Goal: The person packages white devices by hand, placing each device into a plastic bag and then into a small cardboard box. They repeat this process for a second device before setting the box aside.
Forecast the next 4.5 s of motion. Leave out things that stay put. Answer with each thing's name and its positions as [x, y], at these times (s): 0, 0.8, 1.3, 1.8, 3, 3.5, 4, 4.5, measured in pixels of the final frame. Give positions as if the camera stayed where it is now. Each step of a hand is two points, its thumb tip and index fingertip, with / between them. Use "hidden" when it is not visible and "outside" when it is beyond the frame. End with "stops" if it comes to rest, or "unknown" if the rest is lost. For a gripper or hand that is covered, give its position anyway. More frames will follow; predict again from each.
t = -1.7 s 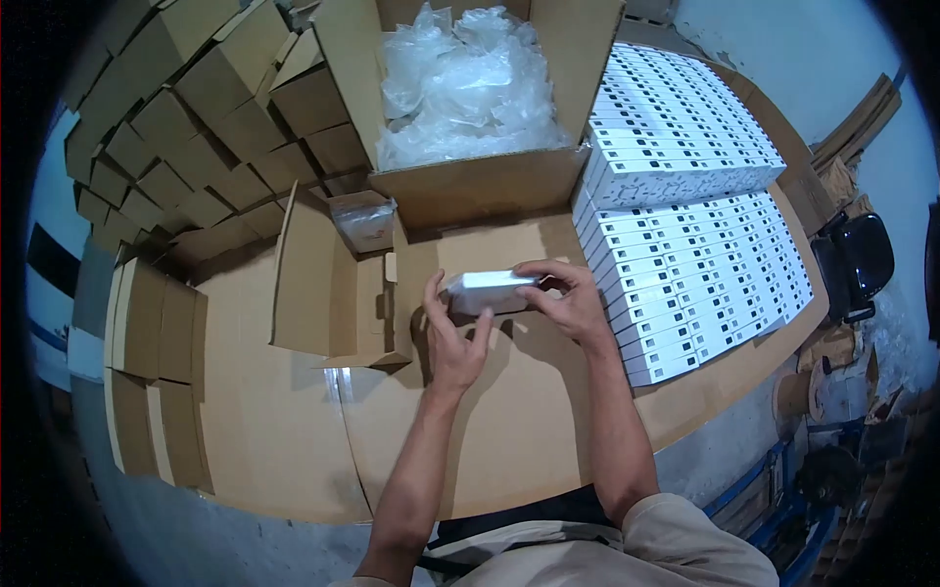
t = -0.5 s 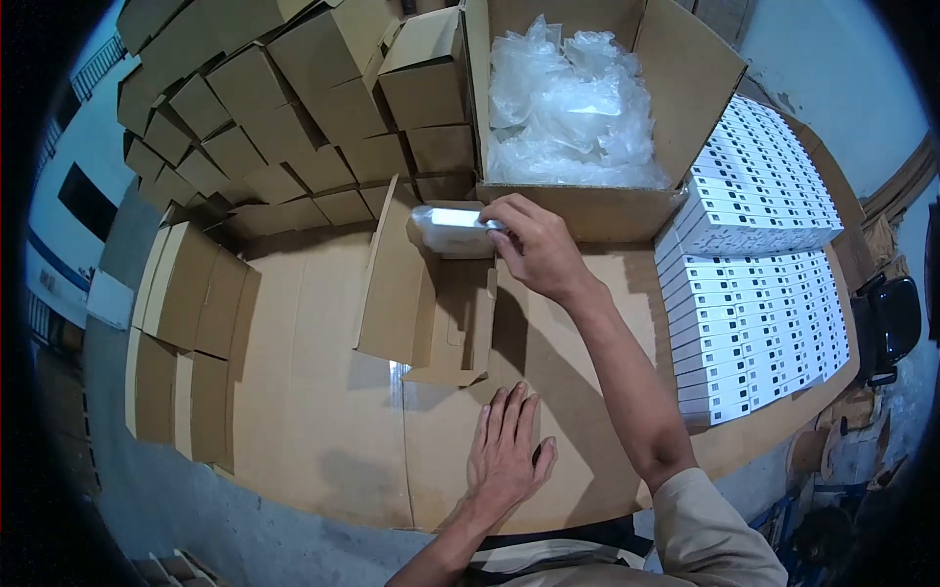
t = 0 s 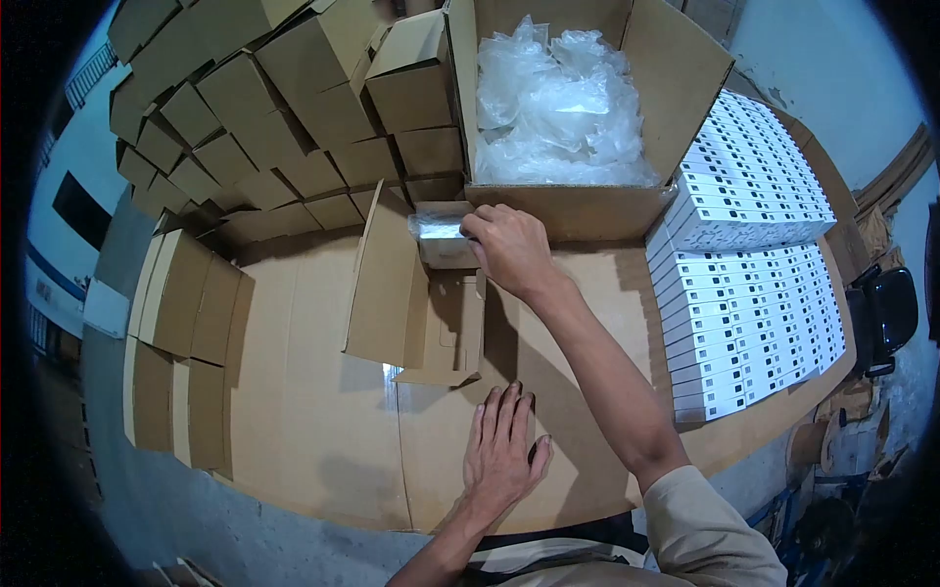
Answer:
left hand: [544, 441]/[527, 398] [572, 347]/[556, 308] [575, 329]/[563, 293] unknown
right hand: [477, 242]/[473, 232] [718, 506]/[679, 521] [749, 462]/[762, 469] [739, 478]/[768, 491] [801, 550]/outside [605, 350]/[605, 322] [593, 345]/[596, 320] [692, 363]/[704, 327]

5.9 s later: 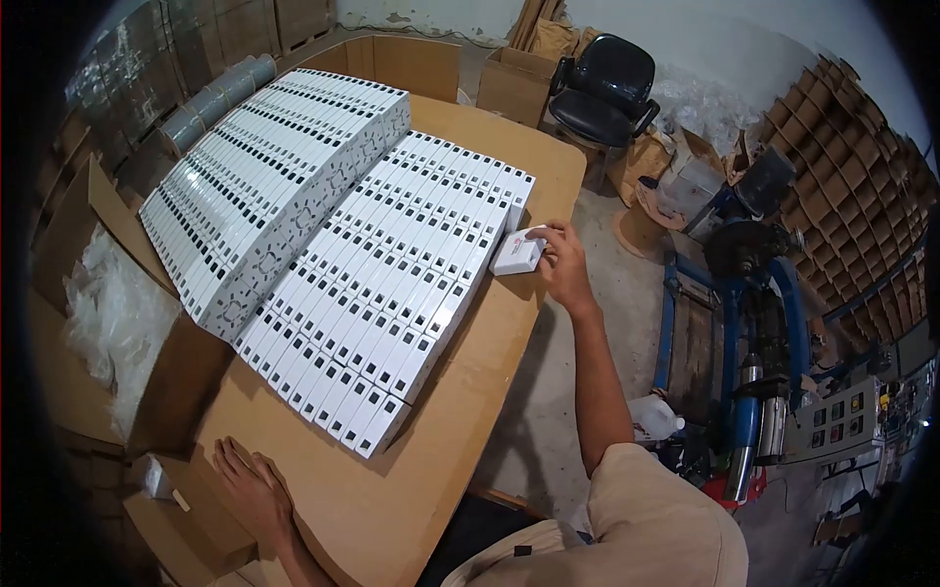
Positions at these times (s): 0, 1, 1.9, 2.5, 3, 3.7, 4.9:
white device with red logo: [519, 252] [338, 500] [217, 445] [216, 440] [222, 443] [222, 444] [216, 449]
left hand: [252, 456]/[226, 441] [251, 464]/[223, 447] [208, 460]/[210, 451] [217, 462]/[199, 448] [226, 467]/[207, 452] [229, 470]/[209, 453] [126, 314]/[107, 289]
right hand: [543, 255]/[532, 228] [356, 505]/[338, 488] [233, 450]/[208, 442] [236, 438]/[218, 409] [241, 440]/[218, 412] [240, 443]/[216, 410] [252, 427]/[233, 400]

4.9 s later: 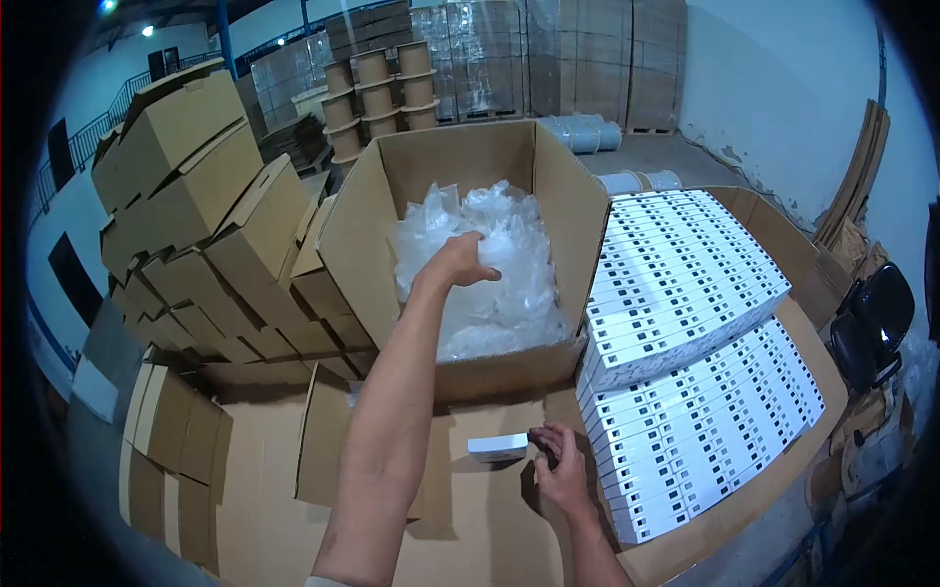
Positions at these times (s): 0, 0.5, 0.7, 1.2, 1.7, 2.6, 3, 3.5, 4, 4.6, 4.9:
clear plastic bag: hidden [458, 195] [453, 199] [459, 183] [480, 446] [503, 496] [508, 497] [499, 505] stops
left hand: [496, 280]/[479, 239] [470, 217]/[456, 210] [478, 214]/[470, 214] [463, 177]/[463, 177] [448, 417]/[465, 405] [476, 476]/[488, 486] [477, 481]/[488, 483] [471, 478]/[474, 479] [466, 477]/[472, 475] [457, 474]/[462, 486] [463, 477]/[463, 486]
right hand: [542, 455]/[546, 426] [540, 457]/[546, 427] [540, 457]/[546, 428] [542, 456]/[546, 428] [544, 472]/[547, 453] [524, 484]/[534, 480] [529, 482]/[534, 465] [523, 484]/[531, 479] [516, 475]/[517, 479] [533, 474]/[532, 483] [533, 475]/[535, 484]

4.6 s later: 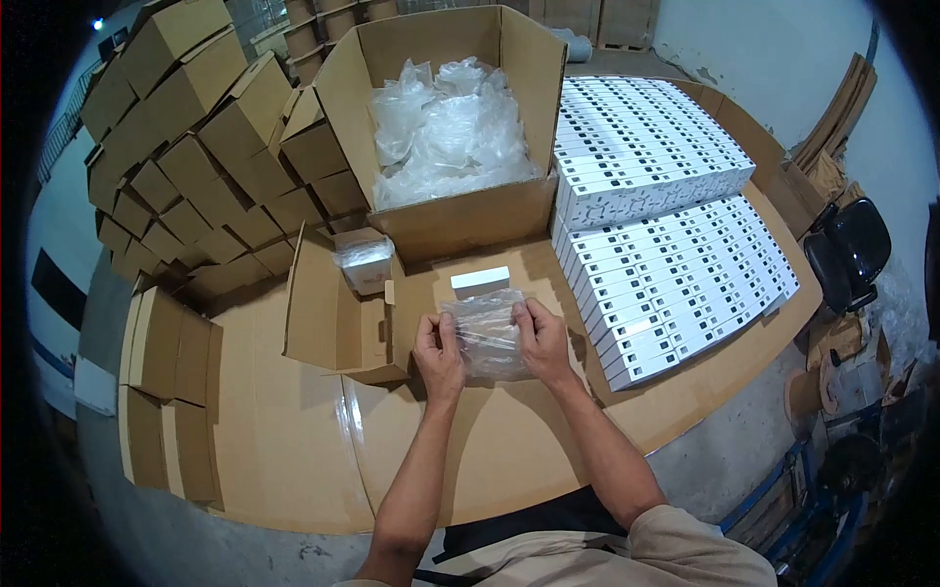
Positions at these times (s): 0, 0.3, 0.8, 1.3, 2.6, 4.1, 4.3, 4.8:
clear plastic bag: [488, 336] [488, 339] [507, 344] [498, 330] [493, 343] [491, 353] stops
left hand: [443, 314]/[449, 330] [449, 316]/[450, 328] [486, 342]/[487, 329] [483, 330]/[476, 350] [473, 321]/[470, 320] [496, 345]/[484, 321] [498, 349]/[487, 325] [501, 347]/[484, 330]
right hand: [518, 305]/[517, 319] [518, 307]/[521, 320] [523, 304]/[517, 321] [515, 305]/[516, 308] [517, 305]/[517, 317] [491, 342]/[495, 322] [489, 344]/[486, 323] [490, 332]/[490, 319]

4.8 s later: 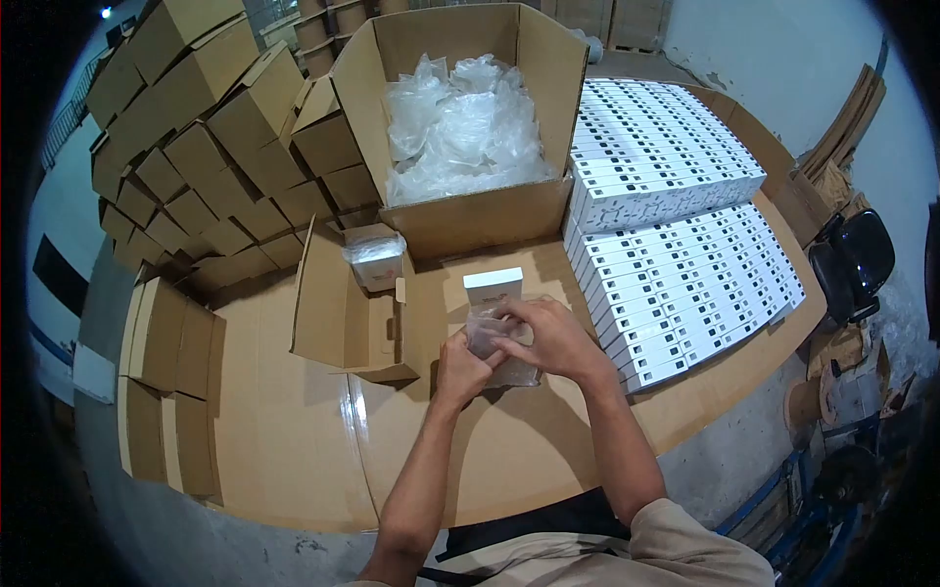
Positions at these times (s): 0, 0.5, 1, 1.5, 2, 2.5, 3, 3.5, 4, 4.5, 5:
white device with red logo: [493, 288] [493, 288] [492, 288] [500, 273] [510, 265] [506, 291] [503, 301] [497, 302] [490, 301] [493, 327] [494, 333]
left hand: [512, 349]/[494, 331] [509, 353]/[498, 333] [509, 351]/[489, 331] [508, 350]/[488, 328] [507, 349]/[487, 329] [507, 347]/[488, 331] [506, 349]/[488, 327] [476, 317]/[485, 316] [449, 310]/[474, 307] [452, 307]/[467, 289] [451, 309]/[468, 291]
right hand: [503, 334]/[504, 321] [504, 322]/[498, 311] [517, 299]/[512, 271] [527, 284]/[534, 265] [541, 286]/[553, 272] [541, 291]/[551, 276] [535, 291]/[542, 279] [520, 302]/[524, 271] [511, 327]/[516, 271] [514, 312]/[513, 298] [519, 307]/[515, 303]

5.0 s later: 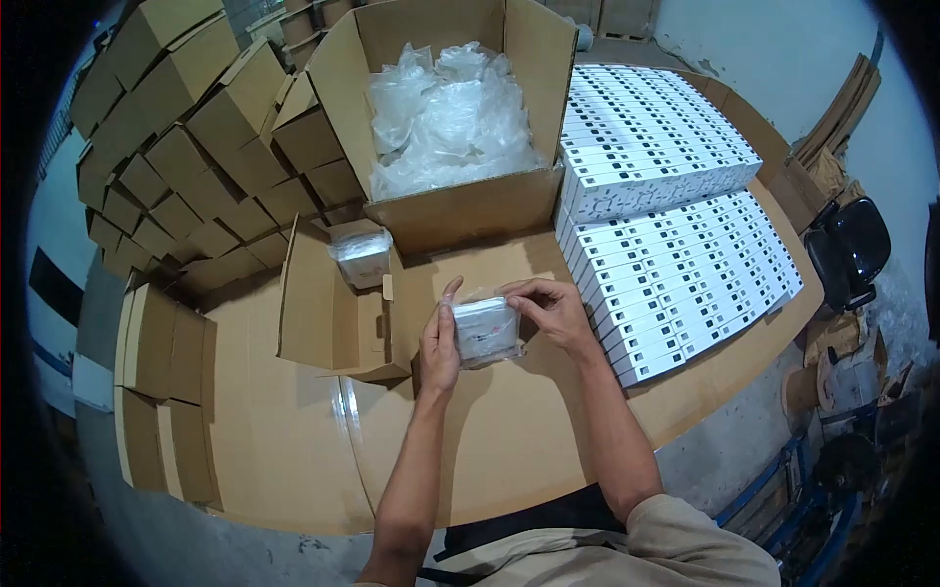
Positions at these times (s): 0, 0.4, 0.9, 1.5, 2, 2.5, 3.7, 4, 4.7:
clear plastic bag: [488, 332] [487, 317] [479, 307] [483, 317] [484, 314] [479, 312] [489, 317] stops
left hand: [440, 305]/[457, 285] [437, 307]/[459, 288] [462, 307]/[458, 285] [470, 317]/[469, 314] [465, 308]/[458, 305] [461, 304]/[451, 306] [482, 323]/[482, 308] [476, 321]/[468, 305] [479, 326]/[446, 291]
right hand: [510, 302]/[506, 297] [514, 297]/[509, 289] [504, 308]/[500, 275] [507, 312]/[502, 307] [506, 303]/[517, 308] [502, 328]/[493, 310] [502, 320]/[498, 299] [504, 322]/[501, 301] [512, 320]/[505, 302]

